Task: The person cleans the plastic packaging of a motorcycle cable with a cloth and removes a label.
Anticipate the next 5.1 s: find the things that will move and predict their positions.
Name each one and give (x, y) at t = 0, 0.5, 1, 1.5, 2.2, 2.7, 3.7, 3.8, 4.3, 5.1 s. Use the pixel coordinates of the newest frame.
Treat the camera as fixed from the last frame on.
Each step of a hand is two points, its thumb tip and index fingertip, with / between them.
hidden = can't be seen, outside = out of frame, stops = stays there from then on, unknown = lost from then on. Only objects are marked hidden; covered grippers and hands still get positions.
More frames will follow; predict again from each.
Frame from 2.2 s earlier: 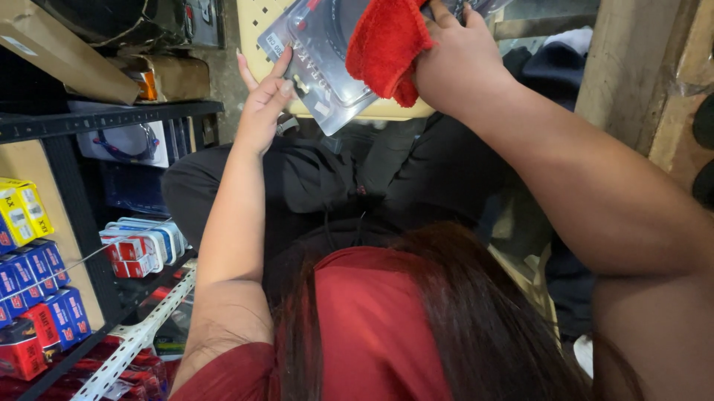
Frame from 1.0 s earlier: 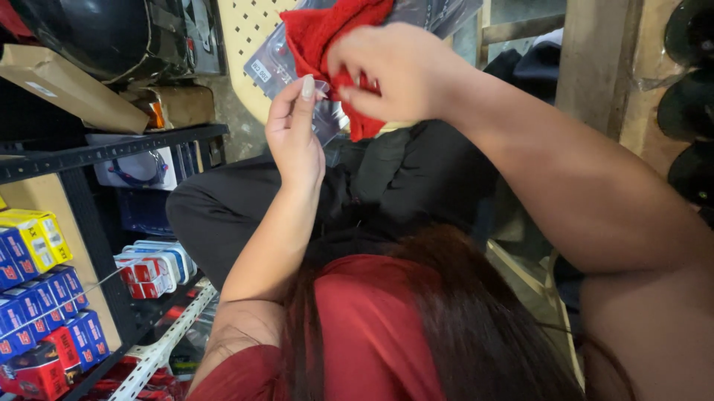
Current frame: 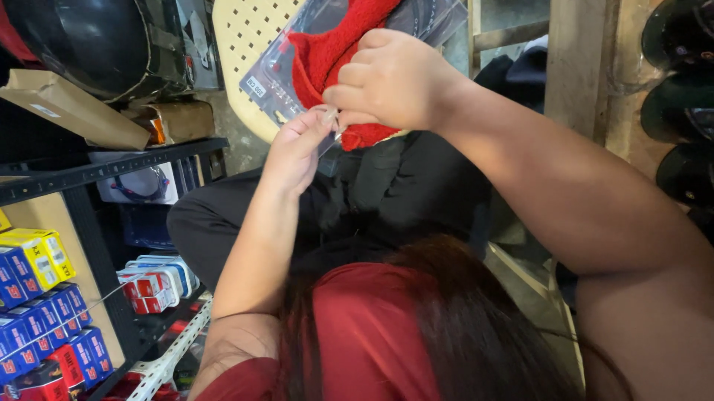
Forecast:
small clear sticker label: (336, 120) (337, 125) (325, 110) (309, 85) (306, 81) (298, 88) (303, 119) (304, 120) stops
left hand: (324, 118)/(334, 122) (330, 119)/(338, 117) (303, 107)/(317, 106) (285, 95)/(297, 92) (291, 93)/(306, 89) (288, 107)/(308, 106) (299, 128)/(321, 123) (301, 130)/(319, 128) (300, 130)/(323, 122) (299, 126)/(313, 124)
right hand: (345, 123)/(339, 101) (345, 130)/(329, 111) (339, 119)/(324, 103) (331, 89)/(334, 81) (333, 84)/(329, 77) (319, 87)/(315, 95) (324, 120)/(318, 123) (326, 120)/(319, 123) (324, 123)/(316, 124) (325, 128)/(318, 126)

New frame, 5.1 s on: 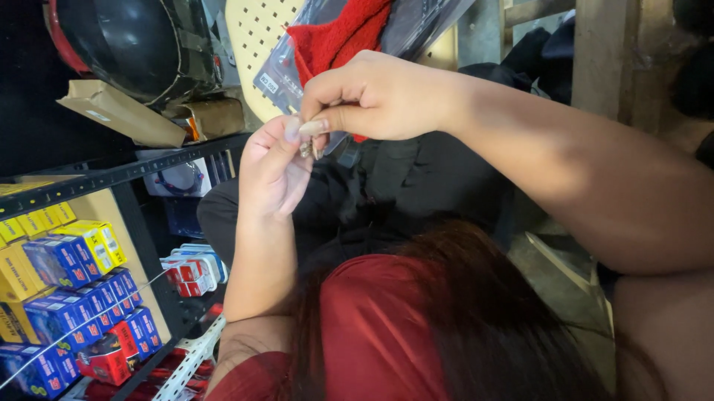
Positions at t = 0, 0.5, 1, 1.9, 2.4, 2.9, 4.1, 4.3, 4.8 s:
small clear sticker label: (295, 129) (291, 129) (281, 104) (291, 83) (287, 80) (279, 79) (282, 76) (286, 72) (291, 72)
left hand: (293, 130)/(308, 127) (287, 125)/(302, 122) (271, 114)/(284, 83) (284, 88)/(281, 71) (285, 90)/(275, 72) (280, 92)/(266, 78) (259, 95)/(265, 73) (270, 93)/(277, 76) (280, 86)/(292, 67)
right hand: (312, 130)/(308, 129) (314, 128)/(308, 130) (307, 111)/(304, 124) (340, 62)/(304, 79) (334, 80)/(294, 81) (324, 102)/(289, 86) (337, 113)/(288, 72) (347, 106)/(294, 77) (346, 101)/(292, 83)

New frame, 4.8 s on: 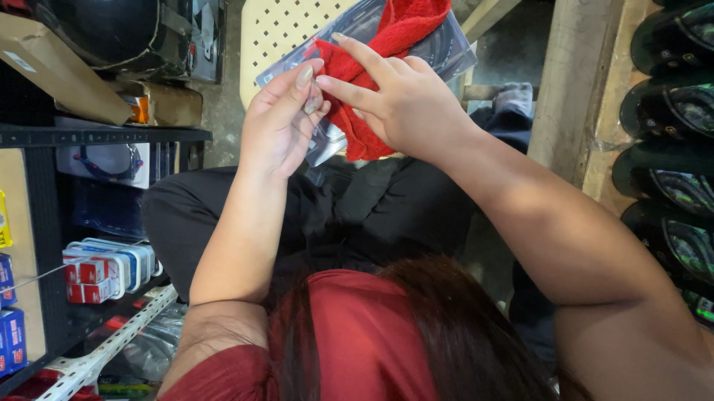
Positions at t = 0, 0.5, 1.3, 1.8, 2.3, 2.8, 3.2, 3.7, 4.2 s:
small clear sticker label: (316, 69) (311, 70) (306, 70) (309, 75) (310, 78) (302, 67) (302, 77) (295, 70) (295, 72)
left hand: (301, 79)/(317, 64) (298, 76)/(311, 67) (293, 75)/(306, 68) (293, 77)/(300, 76) (298, 81)/(301, 79) (293, 82)/(290, 80) (293, 83)/(288, 81) (290, 86)/(292, 85) (288, 90)/(286, 93)
right hand: (363, 112)/(320, 81) (364, 112)/(313, 87) (357, 119)/(310, 89) (358, 123)/(313, 93) (356, 115)/(311, 94) (337, 148)/(307, 88) (328, 163)/(307, 85) (341, 144)/(310, 90) (338, 148)/(304, 93)

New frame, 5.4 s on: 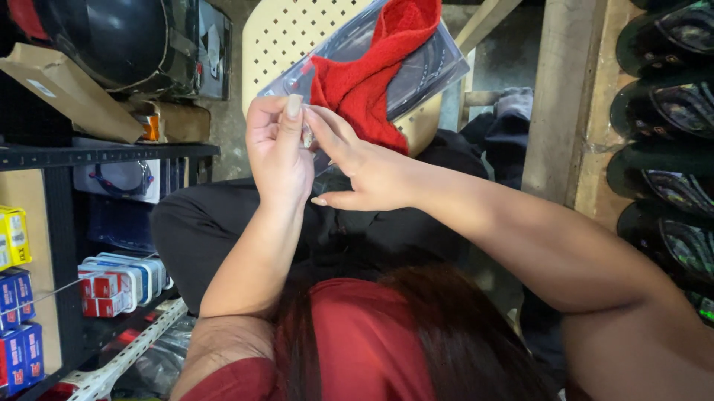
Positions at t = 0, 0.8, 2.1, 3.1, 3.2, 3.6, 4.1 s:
left hand: (292, 107)/(290, 108) (301, 105)/(306, 106) (306, 116)/(313, 111) (304, 115)/(311, 117) (305, 117)/(311, 121) (309, 121)/(319, 119) (308, 119)/(319, 107)
right hand: (323, 206)/(309, 108) (362, 125)/(319, 120) (361, 130)/(319, 126) (360, 122)/(317, 128) (363, 126)/(317, 131) (366, 133)/(319, 134) (361, 126)/(322, 130)

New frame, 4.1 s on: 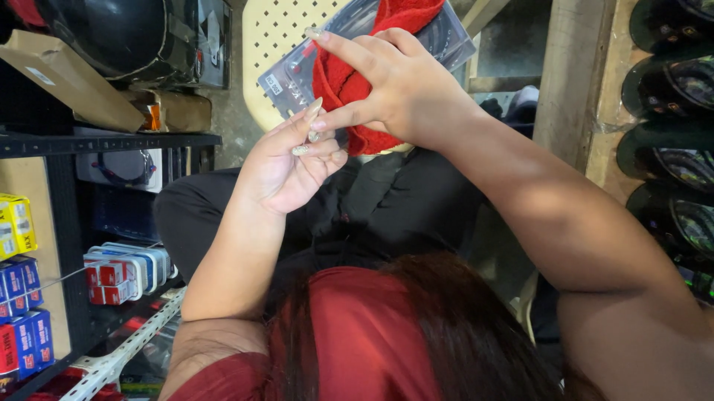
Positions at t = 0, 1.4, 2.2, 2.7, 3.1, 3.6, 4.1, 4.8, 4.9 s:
left hand: (305, 117)/(317, 104) (297, 65)/(306, 62) (250, 51)/(253, 49) (264, 43)/(267, 48) (264, 43)/(270, 46) (266, 44)/(271, 47) (280, 49)/(281, 46) (302, 54)/(302, 61) (304, 50)/(305, 57)
right hand: (359, 123)/(320, 127) (369, 98)/(315, 85) (394, 99)/(367, 51) (391, 101)/(365, 51) (392, 99)/(366, 49) (391, 98)/(366, 48) (388, 97)/(362, 46) (373, 83)/(330, 40) (373, 83)/(327, 48)

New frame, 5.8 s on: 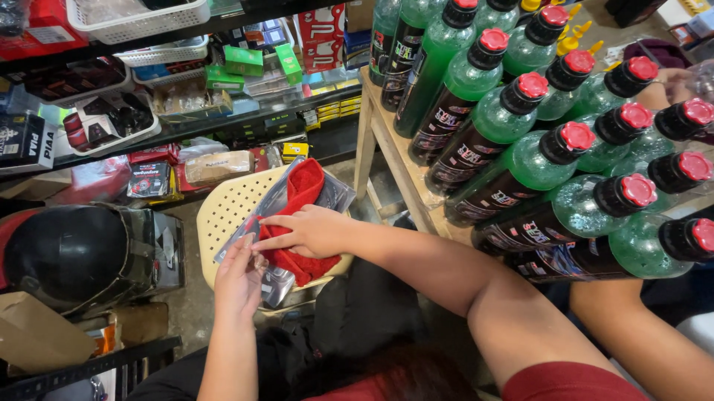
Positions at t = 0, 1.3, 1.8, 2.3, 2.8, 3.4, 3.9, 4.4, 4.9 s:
left hand: (247, 243)/(252, 236) (241, 252)/(248, 241) (241, 253)/(249, 242) (244, 258)/(255, 250) (245, 261)/(251, 257) (246, 262)/(253, 255) (244, 247)/(252, 240) (250, 255)/(257, 244) (248, 256)/(253, 250)
right hand: (296, 251)/(254, 248) (291, 254)/(250, 256) (293, 253)/(251, 257) (299, 247)/(255, 263) (293, 250)/(253, 267) (292, 247)/(252, 264) (292, 243)/(250, 253) (297, 248)/(255, 258) (290, 245)/(254, 259)

